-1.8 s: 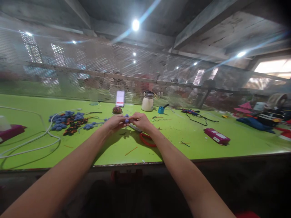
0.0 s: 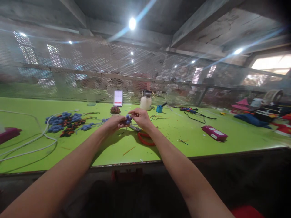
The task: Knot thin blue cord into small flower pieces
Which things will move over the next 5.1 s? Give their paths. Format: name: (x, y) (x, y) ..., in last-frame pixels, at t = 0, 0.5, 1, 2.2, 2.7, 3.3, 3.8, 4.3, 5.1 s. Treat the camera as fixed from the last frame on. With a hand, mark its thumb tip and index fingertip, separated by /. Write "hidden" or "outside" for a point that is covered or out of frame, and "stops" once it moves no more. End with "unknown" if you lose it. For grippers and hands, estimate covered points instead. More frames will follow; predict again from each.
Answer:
blue knotted cord flower piece: (129, 120) (131, 122) (131, 123) (116, 114) (122, 115) (123, 115) (124, 114) (126, 115) (127, 115)
green-handled crochet hook: hidden hidden hidden (150, 127) (149, 123) (147, 119) (135, 115) stops
left hand: (128, 119)/(128, 119) (130, 121)/(131, 123) (131, 122)/(132, 124) (116, 111)/(117, 110) (123, 114)/(124, 114) (124, 113)/(124, 112) (125, 113)/(125, 112) stops
right hand: (131, 116)/(128, 114) (130, 116)/(127, 115) (130, 116)/(127, 115) (149, 118)/(147, 118) (146, 127)/(144, 127) (146, 121)/(145, 121) (133, 116)/(134, 116) stops

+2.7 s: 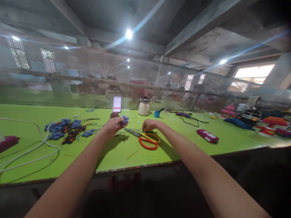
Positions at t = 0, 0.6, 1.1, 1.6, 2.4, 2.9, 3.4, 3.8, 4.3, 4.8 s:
blue knotted cord flower piece: (124, 121) (126, 121) (127, 120) (128, 121) (130, 121) (131, 121) (132, 122) (134, 121) (135, 122) (131, 119)
green-handled crochet hook: (149, 129) (147, 125) (136, 121) (137, 121) (138, 121) (138, 120) (139, 121) (140, 121) (140, 121) (140, 116)
left hand: (125, 120)/(126, 120) (126, 119)/(126, 119) (127, 119)/(127, 119) (128, 120)/(129, 119) (129, 119)/(130, 119) (131, 119)/(132, 121) (132, 120)/(133, 122) (133, 119)/(134, 121) (134, 120)/(135, 123) (132, 117)/(133, 119)
right hand: (146, 133)/(144, 132) (146, 126)/(145, 126) (134, 122)/(135, 122) (135, 121)/(135, 122) (136, 122)/(136, 123) (137, 121)/(136, 123) (136, 121)/(136, 123) (138, 120)/(137, 123) (138, 122)/(138, 123) (139, 118)/(140, 120)

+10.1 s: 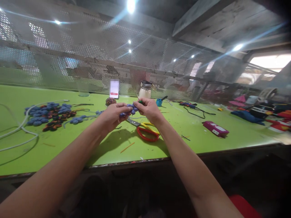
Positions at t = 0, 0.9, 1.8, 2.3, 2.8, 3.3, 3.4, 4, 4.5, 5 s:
blue knotted cord flower piece: (131, 110) (131, 111) (131, 110) (127, 105) (128, 105) (128, 106) (127, 106) (127, 108) stops
green-handled crochet hook: (140, 102) (139, 103) (140, 103) (137, 109) (136, 108) (136, 108) (136, 108) (136, 109) (139, 110) (135, 114)
left hand: (133, 109)/(131, 108) (133, 110)/(130, 110) (132, 110)/(130, 109) (127, 106)/(125, 104) (127, 107)/(125, 105) (127, 107)/(126, 105) (127, 108)/(126, 105) (125, 109)/(125, 107) stops
right hand: (132, 102)/(137, 106) (132, 104)/(135, 107) (132, 103)/(136, 107) (133, 110)/(132, 112) (133, 110)/(132, 112) (132, 109)/(131, 111) (132, 110)/(131, 111) (132, 110)/(130, 111) stops

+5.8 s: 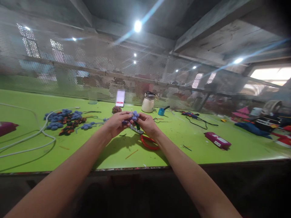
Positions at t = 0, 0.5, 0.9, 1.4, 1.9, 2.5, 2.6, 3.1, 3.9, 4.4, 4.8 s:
blue knotted cord flower piece: (134, 117) (129, 116) (129, 116) (131, 117) (134, 118) (131, 121) (133, 120) (136, 120) (134, 123) (133, 126) (134, 127)
green-handled crochet hook: (137, 125) (139, 120) (136, 122) (139, 113) (143, 113) (142, 114) (142, 115) (142, 116) (142, 118) (142, 125) (142, 130)
left hand: (133, 117)/(134, 115) (131, 116)/(131, 115) (132, 115)/(131, 115) (136, 117)/(135, 117) (138, 118)/(137, 119) (135, 123)/(135, 124) (136, 123)/(136, 123) (138, 121)/(138, 120) (133, 123)/(135, 123) (131, 125)/(133, 124) (133, 126)/(133, 124)
right hand: (134, 119)/(133, 119) (134, 118)/(135, 120) (129, 123)/(132, 126) (132, 113)/(133, 116) (135, 112)/(140, 116) (134, 117)/(133, 120) (136, 115)/(137, 117) (137, 115)/(140, 117) (139, 121)/(141, 124) (142, 126)/(143, 129) (143, 130)/(144, 132)

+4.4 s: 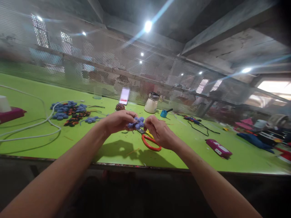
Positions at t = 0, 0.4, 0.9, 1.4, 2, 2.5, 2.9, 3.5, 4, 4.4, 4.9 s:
green-handled crochet hook: (146, 125) (146, 130) (149, 131) (149, 132) (151, 129) (150, 130) (154, 133) (152, 123) (156, 123) (153, 120) (153, 122)
left hand: (136, 123)/(138, 123) (138, 124)/(138, 123) (140, 125)/(140, 123) (140, 127)/(141, 124) (141, 129)/(141, 126) (144, 128)/(141, 126) (145, 125)/(142, 124) (139, 125)/(142, 122) (135, 121)/(139, 117) (134, 123)/(139, 118) (138, 123)/(139, 121)
right hand: (146, 125)/(147, 128) (147, 130)/(148, 132) (149, 131)/(150, 133) (149, 130)/(151, 134) (152, 131)/(153, 135) (150, 130)/(151, 133) (151, 125)/(154, 128) (155, 125)/(153, 128) (155, 124)/(154, 127) (143, 119)/(145, 123) (150, 118)/(150, 120)

